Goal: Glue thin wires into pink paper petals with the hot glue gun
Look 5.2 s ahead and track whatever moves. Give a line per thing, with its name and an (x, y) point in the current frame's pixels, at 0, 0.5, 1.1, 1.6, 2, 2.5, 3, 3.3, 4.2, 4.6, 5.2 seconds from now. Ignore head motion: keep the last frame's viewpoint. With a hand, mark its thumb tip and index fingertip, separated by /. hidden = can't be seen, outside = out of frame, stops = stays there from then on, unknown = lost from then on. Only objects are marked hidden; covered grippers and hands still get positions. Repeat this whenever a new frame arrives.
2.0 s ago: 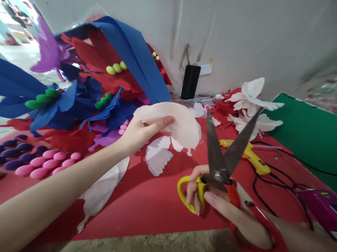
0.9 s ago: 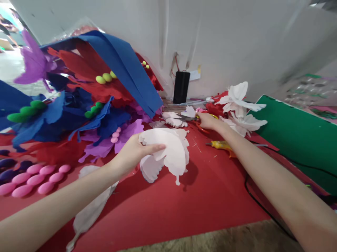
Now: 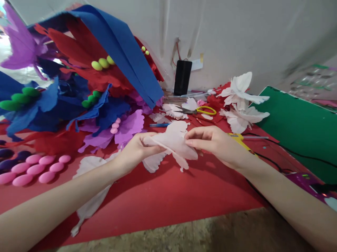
pink paper petal: (173, 148) (174, 177) (180, 182) (181, 183) (177, 183) (177, 183) (177, 183) (177, 183) (177, 183) (177, 183) (174, 198)
pink paper petal: (176, 142) (185, 147) (177, 134) (170, 139) stops
thin wire: hidden hidden hidden hidden hidden hidden hidden hidden hidden (181, 32) (194, 160)
left hand: (169, 148)/(167, 149) (146, 152)/(161, 153) (169, 206)/(181, 206) (166, 194)/(180, 197) (167, 183)/(173, 171) (164, 183)/(169, 164) (165, 185)/(170, 164) (163, 185)/(169, 165) (165, 183)/(171, 164) (165, 183)/(171, 162) (169, 194)/(175, 196)
right hand: (185, 146)/(185, 147) (187, 144)/(188, 145) (184, 124)/(180, 126) (170, 129)/(164, 130) (180, 110)/(179, 111) (188, 106)/(190, 102) (181, 102)/(183, 98) (182, 102)/(183, 97) (179, 89)/(181, 87) (180, 46)/(177, 46) (201, 158)/(197, 163)

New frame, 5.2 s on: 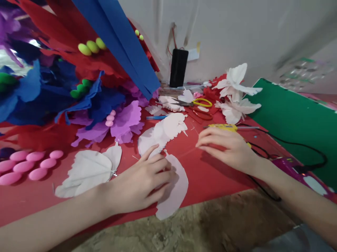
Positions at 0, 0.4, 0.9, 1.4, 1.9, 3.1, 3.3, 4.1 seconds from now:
thin wire: (194, 149) (193, 163) (185, 166) (186, 168) (187, 169) (189, 166) (192, 164) (190, 157)
left hand: (170, 183)/(176, 185) (169, 177)/(170, 173) (172, 182)/(173, 183) (173, 195)/(173, 181) (175, 199)/(173, 181) (174, 198)/(175, 181) (177, 173)/(177, 176) (181, 157)/(184, 163)
right hand: (201, 147)/(197, 152) (190, 170)/(187, 175) (185, 173)/(183, 179) (185, 174)/(183, 180) (190, 171)/(184, 175) (190, 162)/(189, 167) (193, 160)/(192, 165) (193, 157)/(192, 162)

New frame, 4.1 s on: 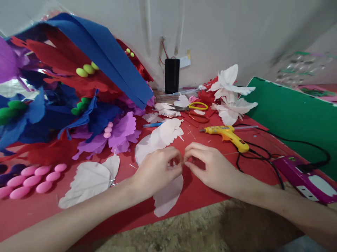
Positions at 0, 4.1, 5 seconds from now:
thin wire: (184, 162) (178, 142) (189, 178)
left hand: (175, 163)/(178, 169) (175, 144)/(173, 147) (181, 148)/(177, 159)
right hand: (187, 163)/(186, 167) (184, 108)/(182, 107) (199, 177)/(186, 178)

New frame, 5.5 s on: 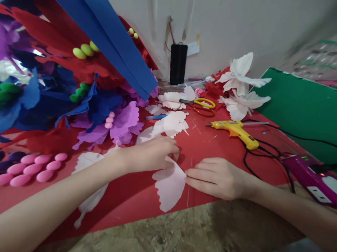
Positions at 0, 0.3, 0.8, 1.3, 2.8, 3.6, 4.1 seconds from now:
pink paper petal: (171, 183) (174, 165) (173, 174) (176, 178) (179, 177) stops
thin wire: (190, 182) (193, 173) (190, 165) (181, 174) stops
left hand: (168, 163)/(172, 166) (165, 152)/(162, 153) (166, 161)/(169, 152) (168, 175)/(171, 171) (171, 176)/(175, 164) (171, 175)/(176, 161) (170, 164)/(177, 163)
right hand: (197, 183)/(189, 184) (204, 177)/(193, 176) (196, 167)/(188, 166) (189, 171)/(180, 170) (190, 182)/(178, 178) (193, 182)/(179, 178) (192, 179)/(181, 178)

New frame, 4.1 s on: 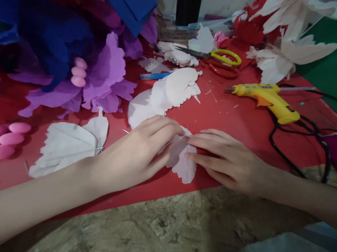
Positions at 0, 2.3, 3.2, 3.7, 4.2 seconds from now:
yellow hot glue gun: (264, 97) (286, 81) (241, 129) (236, 135) hidden
left hand: (174, 142)/(185, 139) (187, 179)/(189, 136) (190, 183)/(187, 137) (191, 182)/(188, 138) (194, 179)/(189, 135)
right hand: (204, 160)/(188, 157) (281, 98)/(290, 87) (232, 146)/(251, 134) (233, 150)/(250, 143) unknown

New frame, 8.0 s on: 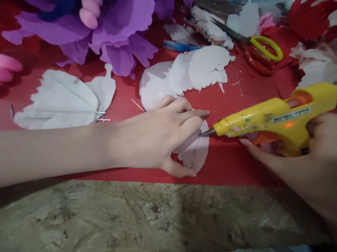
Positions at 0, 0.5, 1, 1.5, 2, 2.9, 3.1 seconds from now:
yellow hot glue gun: (279, 119) (284, 112) (279, 117) (275, 122) (267, 128) (274, 104) (264, 114)
left hand: (191, 172)/(187, 139) (191, 173)/(189, 137) (191, 172)/(188, 139) (190, 171)/(188, 139) (191, 170)/(186, 142) (201, 184)/(190, 142) (205, 177)/(192, 144)
right hand: (242, 139)/(281, 131) (248, 133)/(286, 124) unknown

